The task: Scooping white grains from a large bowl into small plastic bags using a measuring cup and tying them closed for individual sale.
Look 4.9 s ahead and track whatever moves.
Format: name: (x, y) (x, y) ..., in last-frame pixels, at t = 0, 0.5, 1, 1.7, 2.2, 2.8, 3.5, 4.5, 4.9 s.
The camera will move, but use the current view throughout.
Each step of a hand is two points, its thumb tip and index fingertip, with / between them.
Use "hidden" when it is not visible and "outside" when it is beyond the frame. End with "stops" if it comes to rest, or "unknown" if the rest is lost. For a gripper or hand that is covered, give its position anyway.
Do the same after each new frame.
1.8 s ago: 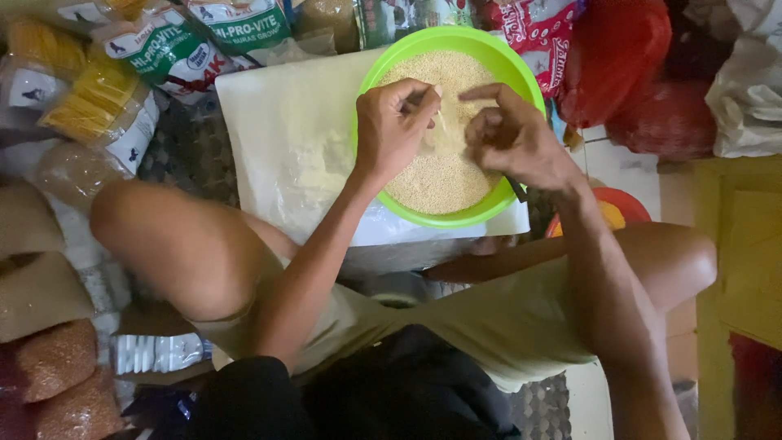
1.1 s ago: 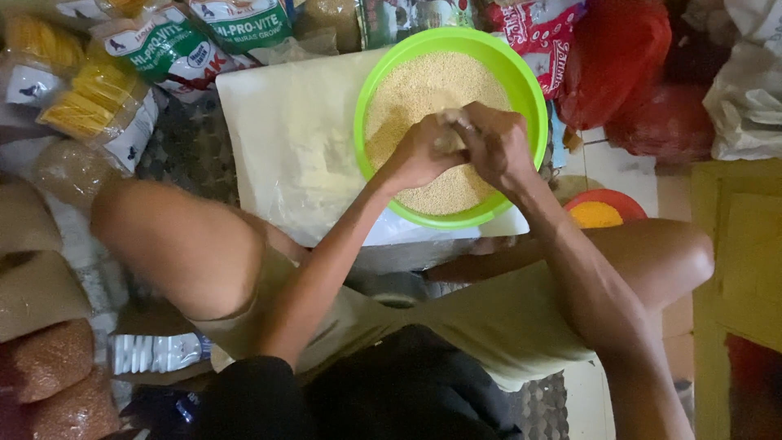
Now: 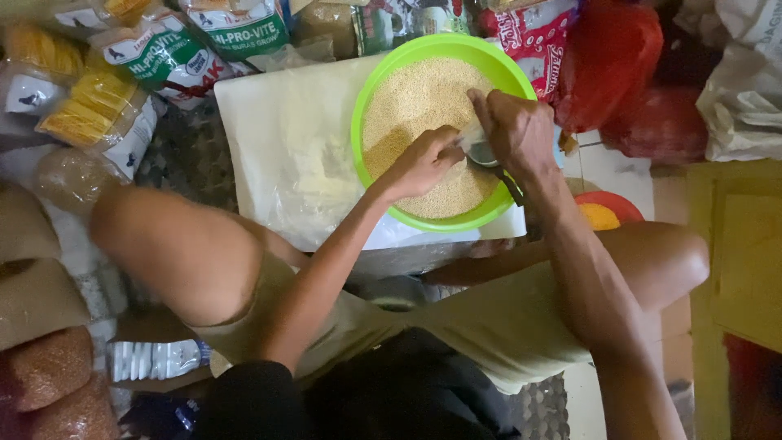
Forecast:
grain-filled plastic bag: (464, 144) (475, 138) (466, 147) (462, 137) (450, 142) (455, 148) stops
left hand: (461, 153)/(458, 158) (473, 151)/(472, 160) (456, 152)/(466, 153) (452, 138)/(458, 147) (458, 141)/(460, 140) (462, 144)/(457, 153) (453, 148)/(452, 147) (449, 137)/(446, 135) (453, 140)/(450, 138)
right hand: (475, 95)/(500, 129) (512, 77)/(521, 108) (475, 140)/(494, 141) (496, 119)/(493, 138) (471, 136)/(457, 138) (474, 139)/(471, 146) (462, 139)/(465, 151) (454, 137)/(456, 139) (463, 138)/(458, 144)

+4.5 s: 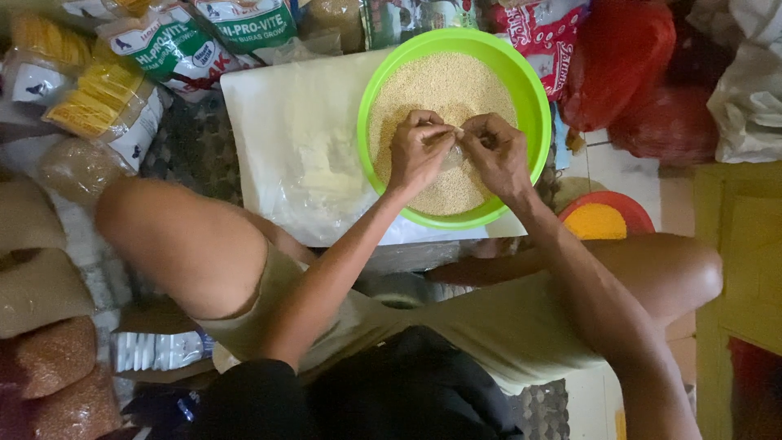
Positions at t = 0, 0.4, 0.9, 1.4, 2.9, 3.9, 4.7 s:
left hand: (455, 135)/(452, 132) (460, 137)/(456, 135) (459, 137)/(456, 137) (456, 136)/(456, 136) (458, 139)/(461, 135) (465, 149)/(461, 139) (463, 151)/(461, 141)

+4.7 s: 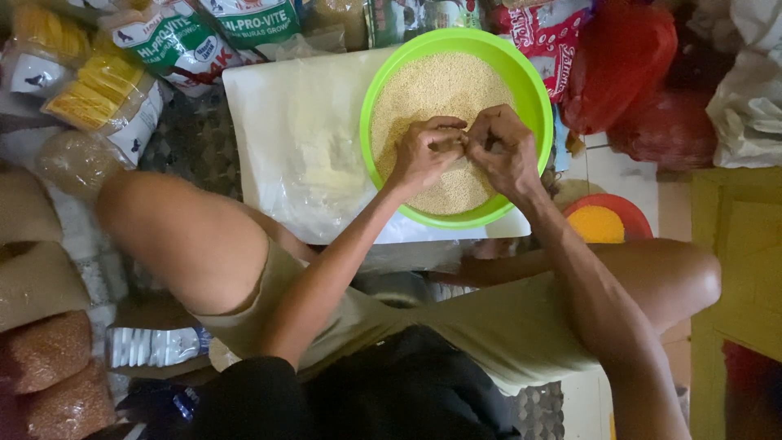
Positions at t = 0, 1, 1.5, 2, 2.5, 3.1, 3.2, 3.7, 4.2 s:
grain-filled plastic bag: (459, 149) (458, 139) (487, 105) outside outside outside stops
left hand: (465, 150)/(463, 140) (463, 125)/(465, 116) (468, 125)/(457, 124) (464, 137)/(467, 137) (468, 144)/(469, 140) (447, 149)/(447, 148) (446, 158)/(444, 150) (382, 117)/(383, 109) (331, 135)/(313, 130)
right hand: (468, 133)/(472, 141) (445, 160)/(463, 112) (470, 132)/(491, 97) outside outside outside (564, 29)/(570, 24) (523, 161)/(532, 160) (494, 171)/(499, 163)

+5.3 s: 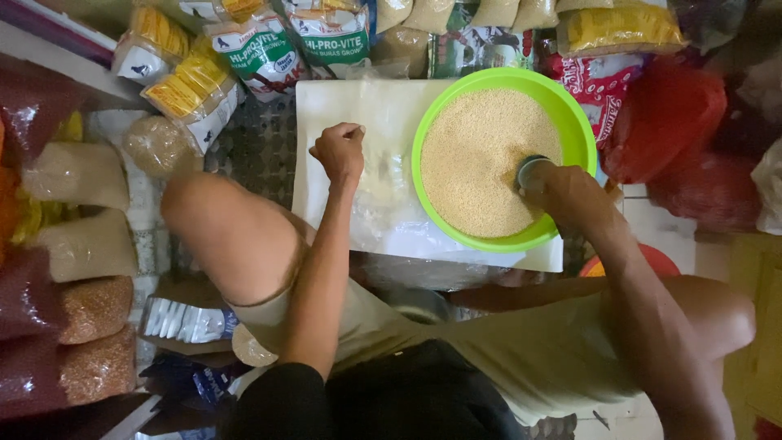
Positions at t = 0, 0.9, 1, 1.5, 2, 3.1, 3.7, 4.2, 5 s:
empty clear plastic bag: (373, 165) (542, 117) (541, 129) (531, 150) (516, 141) (512, 153) (501, 149) (504, 144) (473, 124)
black handled scoop: (532, 176) (555, 187) (555, 187) hidden hidden hidden hidden hidden (541, 171)
left hand: (362, 129)/(361, 130) (505, 127)/(506, 116) (515, 114)/(514, 107) (527, 157)/(531, 144) (504, 142)/(508, 136) (502, 130)/(505, 135) (491, 132)/(487, 135) (486, 144)/(480, 148) (456, 137)/(463, 93)
right hand: (541, 200)/(551, 202) (573, 129)/(563, 138) (572, 132)/(572, 145) (523, 149)/(539, 160) (521, 160)/(528, 163) (533, 144)/(529, 160) (508, 156)/(515, 152) (528, 159)/(531, 143) (558, 177)/(571, 168)

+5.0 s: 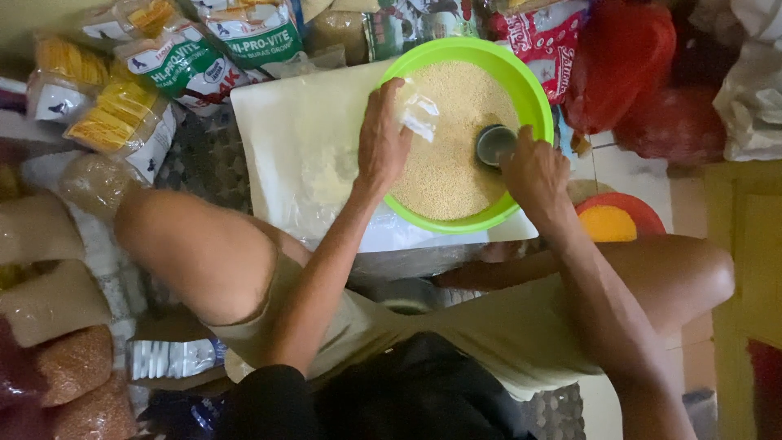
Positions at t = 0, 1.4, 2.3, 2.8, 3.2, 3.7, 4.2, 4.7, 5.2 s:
empty clear plastic bag: (418, 112) (414, 126) (427, 103) (411, 84) (425, 97) (421, 97) (416, 90) (431, 109) (433, 120)
black handled scoop: (495, 148) (497, 145) (485, 113) (421, 150) (487, 137) (472, 174) (448, 127) (485, 166) (485, 152)
clear measuring cup: (494, 145) (410, 170) (406, 123) (390, 109) (406, 116) (400, 116) (398, 112) (426, 139) (421, 137)
left hand: (404, 128)/(401, 82) (401, 151)/(403, 152) (419, 108)/(417, 107) (400, 97)/(405, 95) (416, 106)/(416, 104) (412, 102)/(412, 99) (405, 100)/(410, 98) (421, 121)/(422, 117) (411, 122)/(411, 115)
right hand: (512, 152)/(523, 141) (513, 169)/(514, 184) (512, 125)/(516, 128) (457, 168)/(435, 155) (521, 157)/(515, 142) (499, 188)/(503, 171) (475, 148)/(458, 127) (520, 187)/(511, 177) (519, 169)/(517, 173)

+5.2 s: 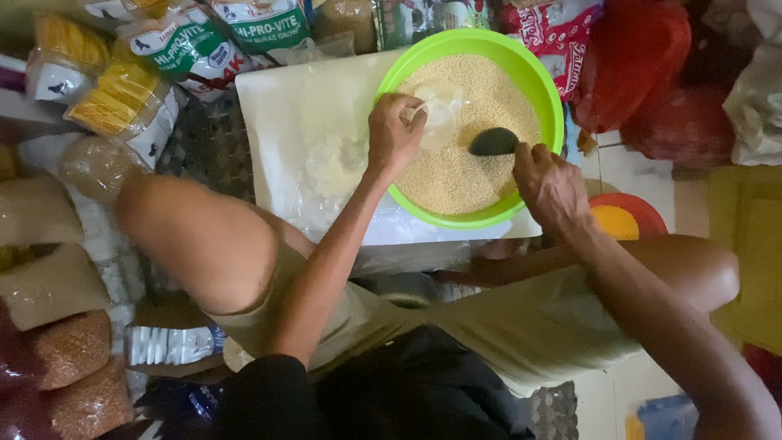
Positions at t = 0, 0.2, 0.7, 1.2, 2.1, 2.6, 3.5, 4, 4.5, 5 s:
empty clear plastic bag: (442, 108) (445, 99) (451, 85) stops
black handled scoop: (494, 143) (502, 135) (487, 156) (512, 138) (485, 130) (504, 154) (487, 145) (499, 128) (485, 154) (513, 131)
clear measuring cup: (430, 125) (423, 118) (443, 138) (446, 147) (462, 157) (459, 148) (469, 154) (470, 155) (466, 158) (475, 155)
left hand: (420, 110)/(420, 102) (413, 102)/(411, 96) (445, 125)/(447, 121) (465, 163)/(457, 134) (473, 187)/(468, 139) (461, 174)/(465, 126) (469, 182)/(465, 134) (475, 178)/(467, 134) (484, 181)/(471, 138) (480, 185)/(473, 141)
right hand: (527, 160)/(525, 164) (532, 151)/(533, 162) (513, 163)/(516, 163) (544, 148)/(550, 149) (517, 143)/(521, 148) (540, 173)/(537, 165) (521, 154)/(521, 151) (535, 144)/(536, 138) (523, 162)/(525, 157) (547, 152)/(551, 143)

